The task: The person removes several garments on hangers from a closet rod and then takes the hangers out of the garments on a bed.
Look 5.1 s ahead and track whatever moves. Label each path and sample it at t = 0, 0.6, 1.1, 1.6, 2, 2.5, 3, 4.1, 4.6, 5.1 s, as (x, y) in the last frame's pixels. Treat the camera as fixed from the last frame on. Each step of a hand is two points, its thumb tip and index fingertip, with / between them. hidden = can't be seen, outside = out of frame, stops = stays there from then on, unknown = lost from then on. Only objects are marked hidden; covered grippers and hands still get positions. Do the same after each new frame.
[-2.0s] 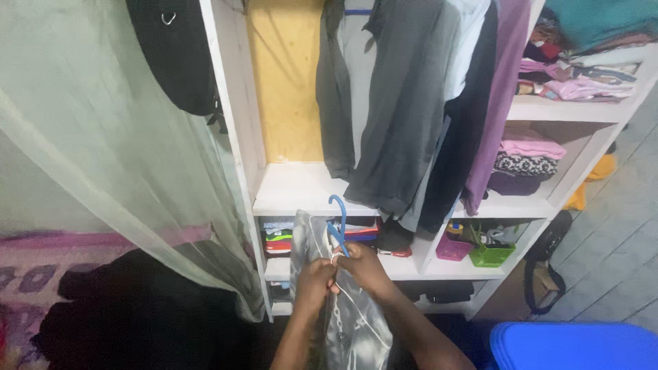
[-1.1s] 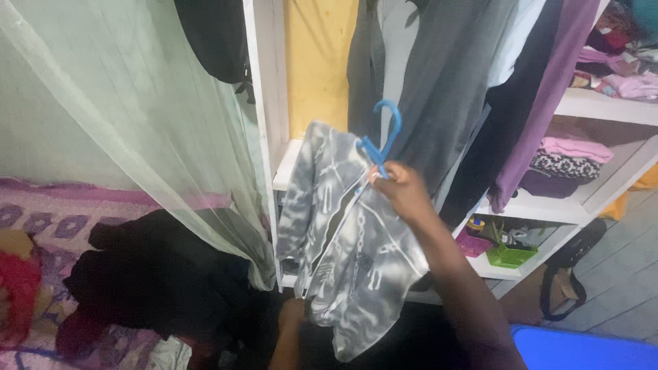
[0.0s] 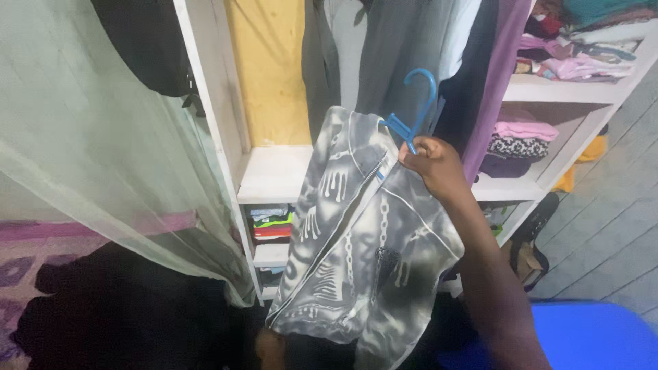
grey and white patterned zip jacket: (362, 234) (368, 240) (363, 270) (340, 293) (336, 293) (339, 295) (339, 295) (339, 307) (341, 297) (355, 299)
blue plastic hanger: (403, 129) (409, 135) (387, 188) (337, 213) (334, 218) (329, 220) (338, 215) (262, 259) (274, 299) (305, 305)
left hand: (275, 321)/(270, 325) (277, 309)/(281, 313) (308, 255)/(304, 250) (335, 236)/(331, 232) (323, 237)/(322, 237) (317, 229)/(315, 232) (312, 242)/(313, 249) (226, 236)/(238, 240) (295, 255)/(291, 254) (335, 265)/(319, 243)
right hand: (403, 157)/(403, 155) (408, 164)/(408, 163) (385, 212)/(384, 205) (340, 237)/(332, 229) (336, 239)/(333, 236) (334, 241)/(330, 237) (340, 234)/(335, 230) (374, 201)/(371, 211) (365, 183)/(357, 199) (406, 189)/(389, 201)

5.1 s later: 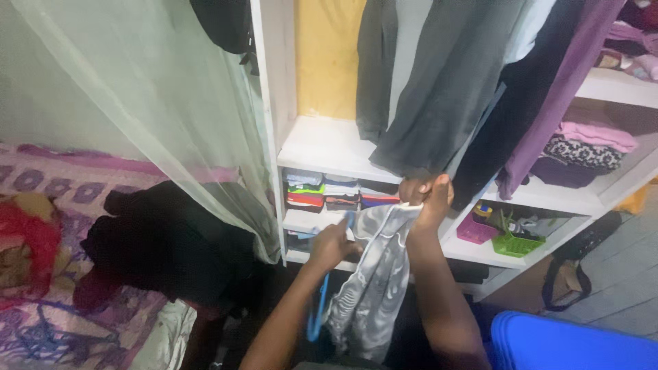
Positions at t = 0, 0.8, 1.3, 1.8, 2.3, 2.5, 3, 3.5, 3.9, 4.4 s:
grey and white patterned zip jacket: (372, 283) (341, 267) (317, 251) (290, 241) (291, 249) (279, 234) (239, 243) (234, 230) (214, 236) (163, 227)
blue plastic hanger: (323, 277) (320, 209) (322, 187) (171, 212) (216, 268) (240, 264) (227, 275) (238, 270) (187, 269) (100, 273)
left hand: (359, 246)/(347, 222) (337, 171)/(344, 162) (347, 132)/(352, 125) (171, 166)/(167, 146) (247, 250)/(233, 221) (278, 256)/(253, 217) (231, 229)/(226, 227) (231, 221)/(213, 211) (175, 238)/(161, 237) (57, 278)/(73, 270)
right hand: (447, 181)/(426, 191) (371, 256)/(374, 206) (309, 263)/(305, 259) (320, 223)/(327, 210) (296, 210)/(301, 198) (276, 217)/(284, 201) (227, 230)/(231, 198) (239, 246)/(232, 213) (200, 235)/(197, 193) (121, 207)/(120, 172)

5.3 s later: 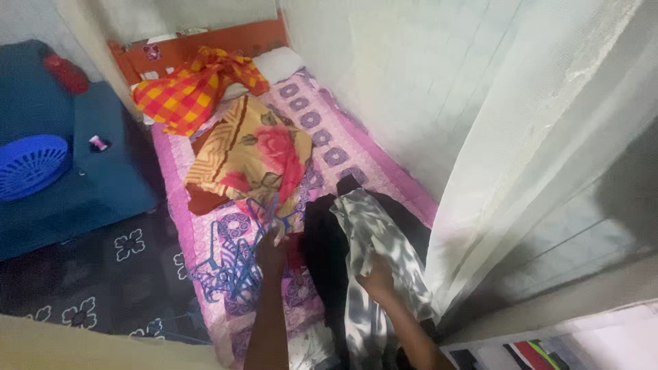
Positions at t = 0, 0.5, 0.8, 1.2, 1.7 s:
grey and white patterned zip jacket: (375, 262) (378, 275) (373, 272) (373, 272) hidden
left hand: (283, 238)/(276, 234) (365, 292)/(356, 282) (424, 345)/(417, 336) outside outside
right hand: (355, 275)/(373, 248) (382, 308)/(390, 296) (427, 343)/(434, 329) outside outside

